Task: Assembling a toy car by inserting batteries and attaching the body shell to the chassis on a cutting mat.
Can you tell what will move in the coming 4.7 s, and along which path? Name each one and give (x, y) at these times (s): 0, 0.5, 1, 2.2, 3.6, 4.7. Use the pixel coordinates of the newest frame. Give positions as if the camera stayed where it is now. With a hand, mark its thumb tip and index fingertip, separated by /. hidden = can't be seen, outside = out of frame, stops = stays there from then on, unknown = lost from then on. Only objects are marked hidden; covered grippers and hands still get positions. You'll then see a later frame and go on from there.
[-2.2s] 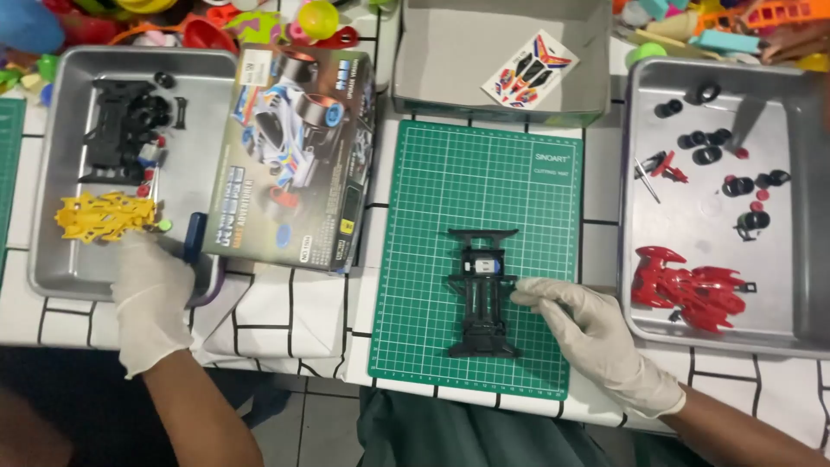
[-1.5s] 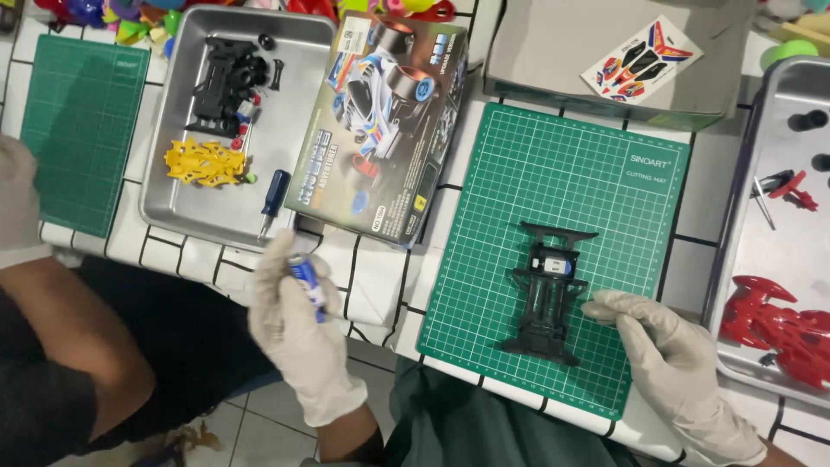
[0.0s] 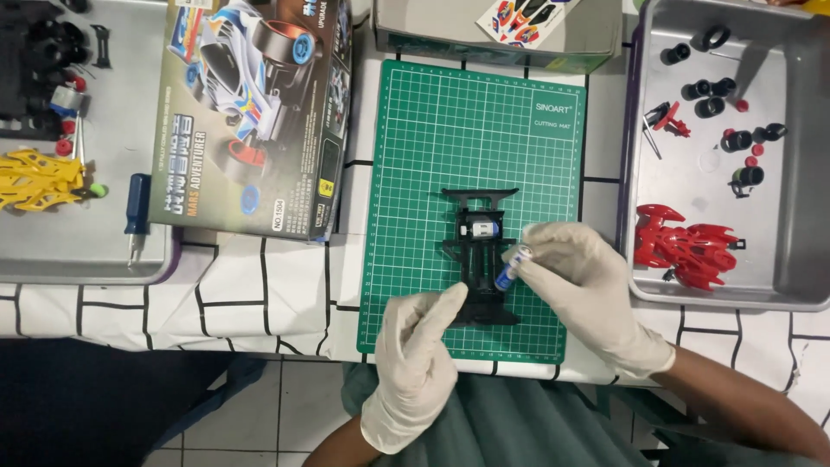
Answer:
blue and white AA battery: (512, 269) (498, 262) (491, 267) (479, 261) (479, 254) (482, 261)
left hand: (419, 312)/(455, 288) (497, 310)/(487, 289) (500, 306)/(479, 302) (502, 306)/(476, 292) (498, 300)/(473, 290) (485, 313)/(467, 280)
right hand: (520, 272)/(532, 242) (499, 258)/(509, 246) (490, 260)/(499, 256) (478, 271)/(486, 247) (485, 269)/(496, 238) (502, 270)/(489, 257)

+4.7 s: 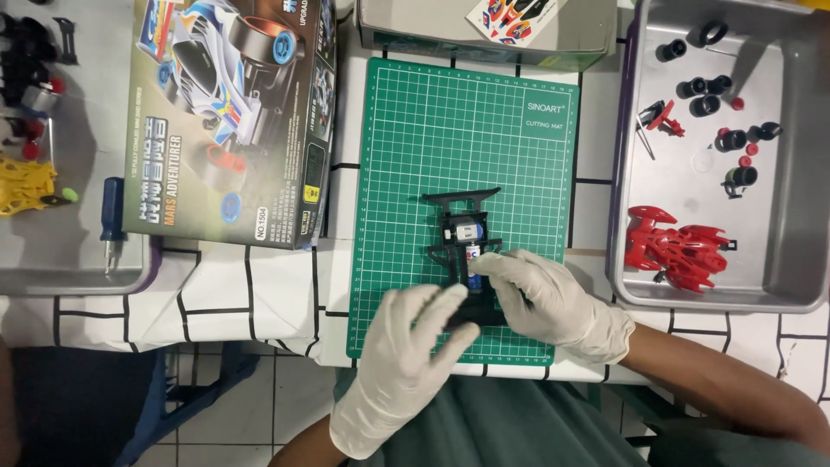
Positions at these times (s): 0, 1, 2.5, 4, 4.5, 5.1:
blue and white AA battery: (473, 267) (479, 262) (479, 262) (470, 268) (478, 255) (466, 246)
blue and white AA battery: hidden (469, 334) (462, 263) (481, 272) (489, 262) (479, 237)
left hand: (476, 320)/(457, 287) (467, 359)/(450, 397) (483, 341)/(458, 300) (446, 268)/(441, 265) (484, 259)/(455, 267) (473, 230)/(461, 256)
right hand: (493, 274)/(480, 262) (484, 329)/(486, 311) (478, 296)/(458, 271) (508, 248)/(514, 196) (508, 228)/(528, 181) (478, 262)/(484, 237)

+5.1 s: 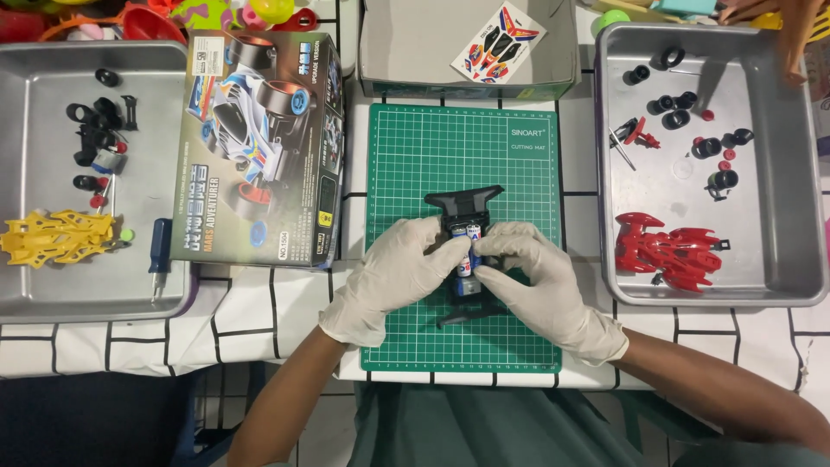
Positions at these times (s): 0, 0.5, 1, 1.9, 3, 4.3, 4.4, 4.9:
left hand: (468, 241)/(459, 266) (454, 223)/(445, 264) (452, 227)/(438, 272) (465, 244)/(460, 255) (443, 235)/(426, 266) (443, 234)/(425, 264) (444, 235)/(426, 264) (453, 223)/(443, 263)
right hand: (477, 272)/(479, 248) (468, 275)/(464, 243) (464, 277)/(483, 254) (470, 261)/(476, 229) (472, 266)/(469, 228) (472, 270)/(470, 236) (470, 270)/(468, 234) (475, 263)/(484, 199)

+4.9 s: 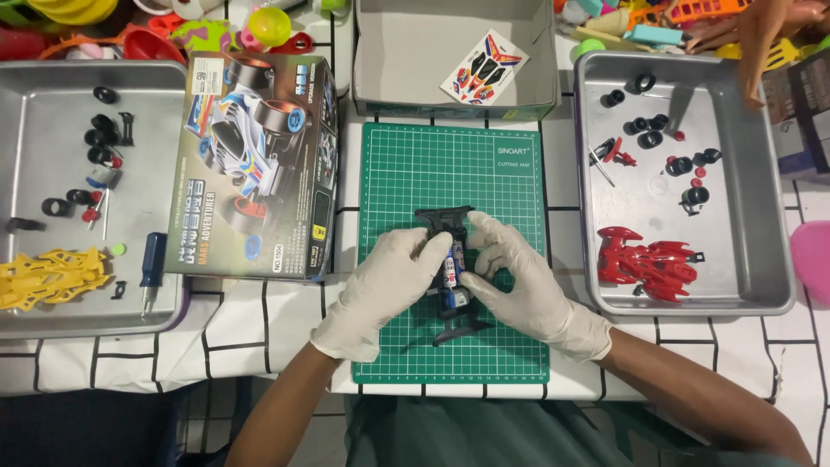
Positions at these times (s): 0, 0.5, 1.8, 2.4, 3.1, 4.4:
blue and white AA battery: (449, 270) (439, 269) (439, 277) (434, 280) hidden (154, 275)
blue and white AA battery: (459, 262) (452, 267) (459, 275) (447, 275) hidden (172, 287)
left hand: (444, 237)/(434, 275) (441, 290)/(427, 242) (447, 301)/(441, 256) (453, 283)/(452, 260) (131, 283)/(171, 268) (423, 281)/(416, 261)
right hand: (466, 276)/(473, 214) (459, 287)/(449, 227) (457, 291)/(459, 254) (480, 270)/(478, 257) (488, 269)/(485, 256) (455, 257)/(436, 244)

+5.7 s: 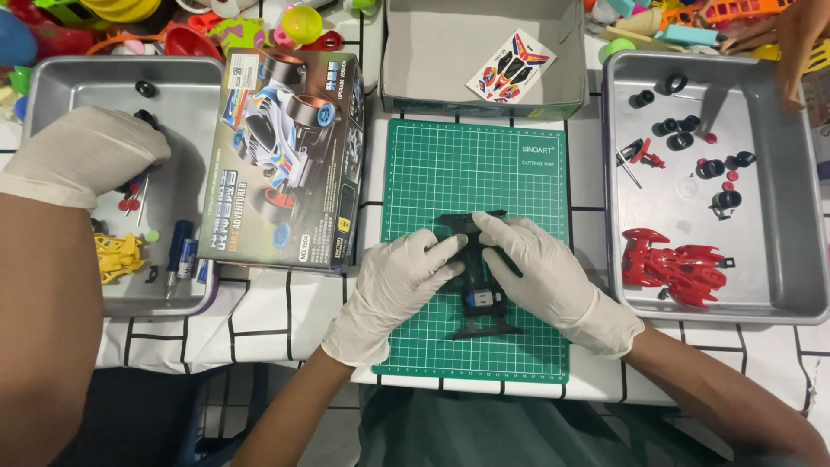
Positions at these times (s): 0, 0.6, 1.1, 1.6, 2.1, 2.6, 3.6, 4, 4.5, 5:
black toy car chassis: (479, 275) (487, 279) (493, 282) (494, 280) (496, 280) (498, 279) (482, 279) (461, 282) (469, 277) (478, 284)
left hand: (458, 262)/(462, 236) (459, 267)/(461, 247) (465, 263)/(475, 237) (462, 259)/(472, 238) (464, 259)/(471, 242) (462, 257)/(474, 240) (476, 256)/(443, 254) (456, 256)/(452, 242) (464, 243)/(468, 237) (461, 253)/(466, 252)
right hand: (491, 254)/(477, 221) (500, 263)/(485, 236) (682, 161)/(677, 122) (794, 155)/(744, 154) (811, 206)/(767, 197) (768, 278)/(763, 249) (657, 280)/(652, 265) (496, 263)/(505, 252) (501, 244)/(513, 233) (490, 251)/(501, 250)

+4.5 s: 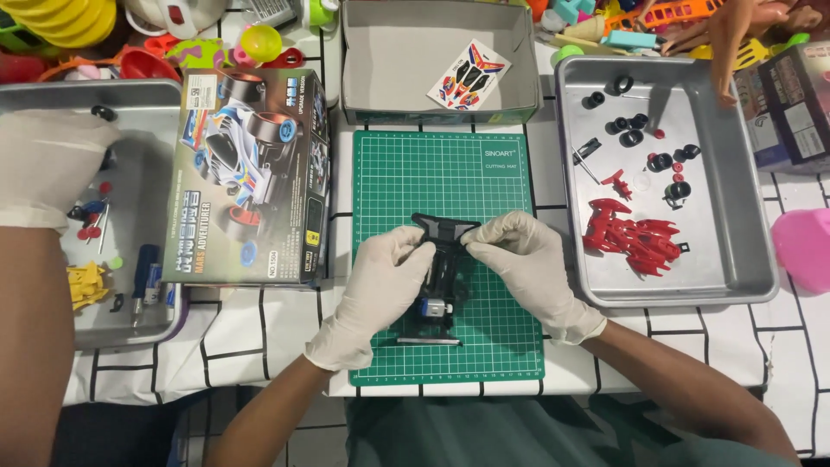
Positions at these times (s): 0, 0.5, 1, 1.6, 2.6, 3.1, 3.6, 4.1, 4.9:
black toy car chassis: (437, 280) (446, 286) (449, 289) (452, 298) (447, 296) (451, 286) (456, 290) (444, 271) (445, 271)
left hand: (430, 247)/(435, 241) (429, 257)/(434, 256) (435, 263)/(440, 258) (442, 270)/(449, 260) (435, 270)/(443, 252) (443, 260)/(441, 249) (451, 268)/(448, 247) (426, 253)/(420, 236) (422, 248)/(427, 239)
right hand: (466, 245)/(476, 234) (455, 253)/(465, 252) (462, 260)/(469, 269) (474, 276)/(475, 278) (472, 273)/(470, 268) (465, 275)/(471, 229) (461, 272)/(463, 234) (521, 265)/(517, 209) (651, 175)/(635, 169)

